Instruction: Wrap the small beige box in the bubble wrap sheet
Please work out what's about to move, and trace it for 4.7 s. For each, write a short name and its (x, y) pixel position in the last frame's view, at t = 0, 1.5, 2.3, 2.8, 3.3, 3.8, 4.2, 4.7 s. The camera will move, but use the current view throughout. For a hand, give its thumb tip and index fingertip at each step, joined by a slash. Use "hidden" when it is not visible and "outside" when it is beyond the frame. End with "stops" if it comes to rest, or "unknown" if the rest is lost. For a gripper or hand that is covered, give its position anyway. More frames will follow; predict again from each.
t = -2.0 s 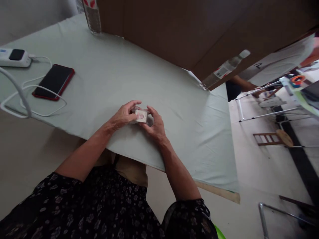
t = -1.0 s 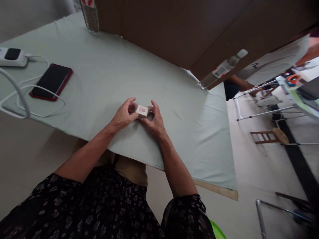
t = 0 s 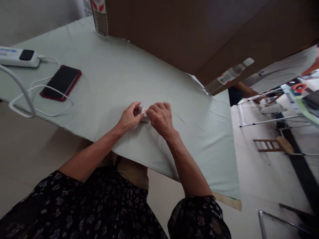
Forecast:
small beige box: (144, 115) (145, 124) (149, 120) (149, 120) (149, 120) (152, 118) (184, 120) (184, 120)
bubble wrap sheet: (144, 115) (147, 115) (153, 109) (151, 111) (152, 117) (146, 117) (146, 115) (146, 115)
left hand: (143, 114)/(142, 103) (144, 114)/(145, 105) (135, 110)/(134, 111) (135, 107)/(134, 99) (141, 110)/(143, 111) (141, 131)/(143, 109) (141, 128)/(142, 109) (137, 132)/(139, 111)
right hand: (148, 111)/(146, 116) (152, 109)/(153, 113) (164, 108)/(162, 113) (166, 109)/(168, 105) (153, 139)/(150, 138) (152, 121)/(153, 109) (182, 119)/(192, 112) (147, 135)/(153, 118)

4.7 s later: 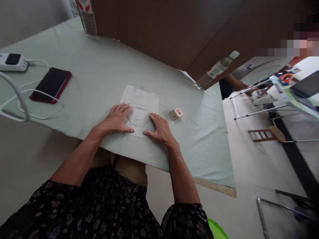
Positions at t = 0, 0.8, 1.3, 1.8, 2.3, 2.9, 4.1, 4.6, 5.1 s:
small beige box: (176, 114) (177, 115) (141, 112) (141, 113) (140, 112) (141, 113) (139, 117) (137, 117) hidden
bubble wrap sheet: (140, 112) (140, 112) (140, 112) (140, 112) (139, 109) stops
left hand: (132, 130)/(133, 108) (129, 125)/(133, 109) (130, 125)/(133, 107) (130, 125)/(132, 107) (130, 123)/(132, 106) (135, 110)/(133, 111) (135, 109)/(130, 111) (134, 110)/(131, 111) (125, 110)/(124, 105)
right hand: (143, 132)/(148, 115) (174, 115)/(181, 108) (140, 117)/(141, 104) (139, 118)/(139, 104) (143, 132)/(141, 133) (144, 117)/(147, 112) (144, 112)/(144, 115) (136, 118)/(137, 116) (134, 119)/(132, 115)

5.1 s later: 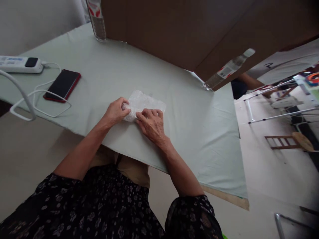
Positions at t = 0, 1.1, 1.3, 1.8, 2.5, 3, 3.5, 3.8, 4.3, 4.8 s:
small beige box: hidden hidden (137, 116) (144, 119) (147, 120) hidden hidden hidden hidden (144, 123)
bubble wrap sheet: (144, 108) (150, 107) (151, 107) (151, 112) (153, 112) (147, 107) (147, 109) (147, 108) (147, 108) (144, 122)
left hand: (129, 111)/(129, 105) (135, 111)/(136, 110) (132, 114)/(139, 112) (140, 116)/(142, 116) (144, 118)/(144, 120) (143, 119)/(148, 107) (142, 118)/(143, 116) (142, 119)/(144, 115) (142, 119)/(147, 115) (141, 121)/(143, 114)
right hand: (138, 120)/(136, 115) (137, 120)/(137, 115) (139, 121)/(139, 118) (155, 116)/(155, 114) (155, 119)/(163, 108) (146, 117)/(149, 105) (153, 115)/(153, 105) (149, 107)/(154, 104) (148, 103)/(152, 108) (145, 126)/(143, 119)

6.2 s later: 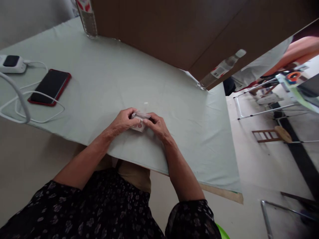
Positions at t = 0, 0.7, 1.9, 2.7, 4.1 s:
small beige box: (139, 125) (133, 121) (136, 121) (133, 120) (146, 113)
bubble wrap sheet: (139, 123) (135, 120) (138, 119) (136, 118) (147, 108)
left hand: (140, 121)/(142, 116) (135, 110)/(137, 117) (130, 110)/(132, 108) (135, 119)/(133, 105) (137, 104)/(138, 103)
right hand: (143, 118)/(142, 118) (137, 120)/(136, 115) (151, 160)/(147, 143) (138, 112)/(139, 116) (156, 101)/(155, 104)

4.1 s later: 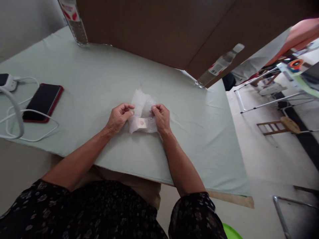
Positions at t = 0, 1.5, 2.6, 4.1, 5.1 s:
small beige box: (142, 124) (142, 124) (142, 124) (152, 112) (140, 119)
bubble wrap sheet: (143, 114) (139, 120) stops
left hand: (133, 112)/(133, 110) (131, 118)/(133, 114) (134, 128)/(135, 108) stops
right hand: (152, 106)/(152, 109) (143, 133)/(145, 137) (139, 122)/(142, 111) (151, 115)/(155, 105) (141, 122)/(142, 110)

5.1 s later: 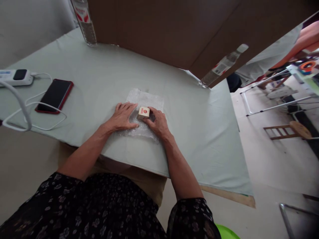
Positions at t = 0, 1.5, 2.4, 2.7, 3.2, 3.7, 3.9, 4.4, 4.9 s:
small beige box: (144, 114) (141, 122) hidden hidden hidden hidden hidden (144, 122) (146, 124)
bubble wrap sheet: (144, 114) (145, 112) (143, 110) (141, 110) (142, 112) (145, 110) (149, 111) (150, 114) (149, 115)
left hand: (137, 125)/(137, 105) (138, 116)/(136, 116) (130, 114)/(131, 105) (125, 112)/(118, 110) (127, 113)/(119, 104) (130, 114)/(127, 114) (139, 115)/(137, 115) (140, 118)/(143, 116) (142, 121)/(142, 121)
right hand: (144, 119)/(146, 107) (144, 116)/(146, 119) (137, 123)/(135, 116) (137, 122)/(136, 117) (137, 123)/(135, 118) (136, 122)/(135, 114) (138, 123)/(138, 111) (152, 122)/(150, 110) (154, 121)/(162, 113)

